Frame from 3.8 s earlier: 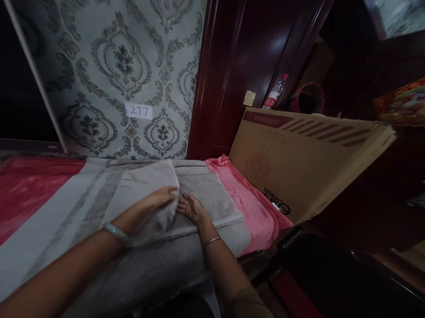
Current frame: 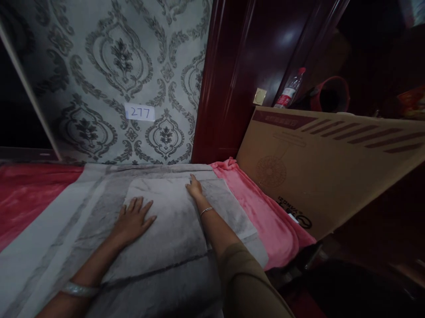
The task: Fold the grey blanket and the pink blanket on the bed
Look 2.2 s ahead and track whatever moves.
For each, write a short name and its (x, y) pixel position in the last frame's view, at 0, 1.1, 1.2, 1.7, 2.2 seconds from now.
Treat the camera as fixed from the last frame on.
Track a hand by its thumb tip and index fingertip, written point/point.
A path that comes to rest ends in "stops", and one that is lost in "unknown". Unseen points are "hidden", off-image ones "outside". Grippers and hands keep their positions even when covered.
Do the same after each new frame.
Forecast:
left hand: (152, 216)/(149, 203) (172, 196)/(172, 190) (178, 195)/(179, 190) (187, 189)/(188, 182) (188, 187)/(186, 178)
right hand: (187, 186)/(188, 175) (163, 219)/(168, 202) (165, 223)/(170, 206) (168, 223)/(173, 207) (169, 223)/(173, 207)

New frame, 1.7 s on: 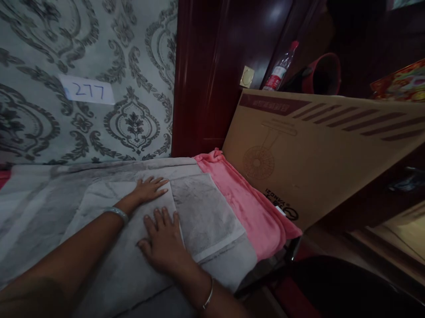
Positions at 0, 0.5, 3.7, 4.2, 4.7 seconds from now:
small grey fleece blanket: (153, 230) (150, 235) hidden (134, 241) (136, 242)
right hand: (135, 242)/(145, 217) (138, 242)/(145, 218) (47, 219)/(68, 204) (136, 203)/(124, 206) (132, 240)/(140, 214)

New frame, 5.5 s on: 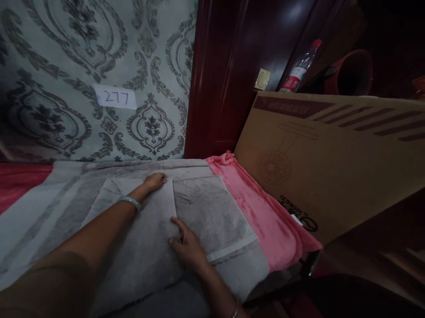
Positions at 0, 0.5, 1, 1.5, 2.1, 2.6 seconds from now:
small grey fleece blanket: (163, 230) (163, 229) (161, 238) (160, 237) (153, 236) (155, 234)
left hand: (164, 179)/(164, 180) (166, 180)/(166, 180) (146, 180)/(148, 175) (138, 194)/(137, 184) (116, 205)/(116, 194) (95, 232)/(89, 218)
right hand: (168, 241)/(169, 217) (170, 252)/(172, 222) (153, 204)/(156, 186) (149, 199)/(156, 186) stops

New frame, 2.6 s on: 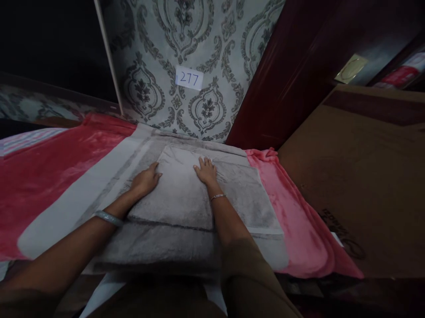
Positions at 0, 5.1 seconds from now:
small grey fleece blanket: (193, 193) (181, 184)
left hand: (159, 174)/(155, 164) (170, 157)/(170, 153)
right hand: (195, 167)/(200, 159) (191, 181)/(201, 170)

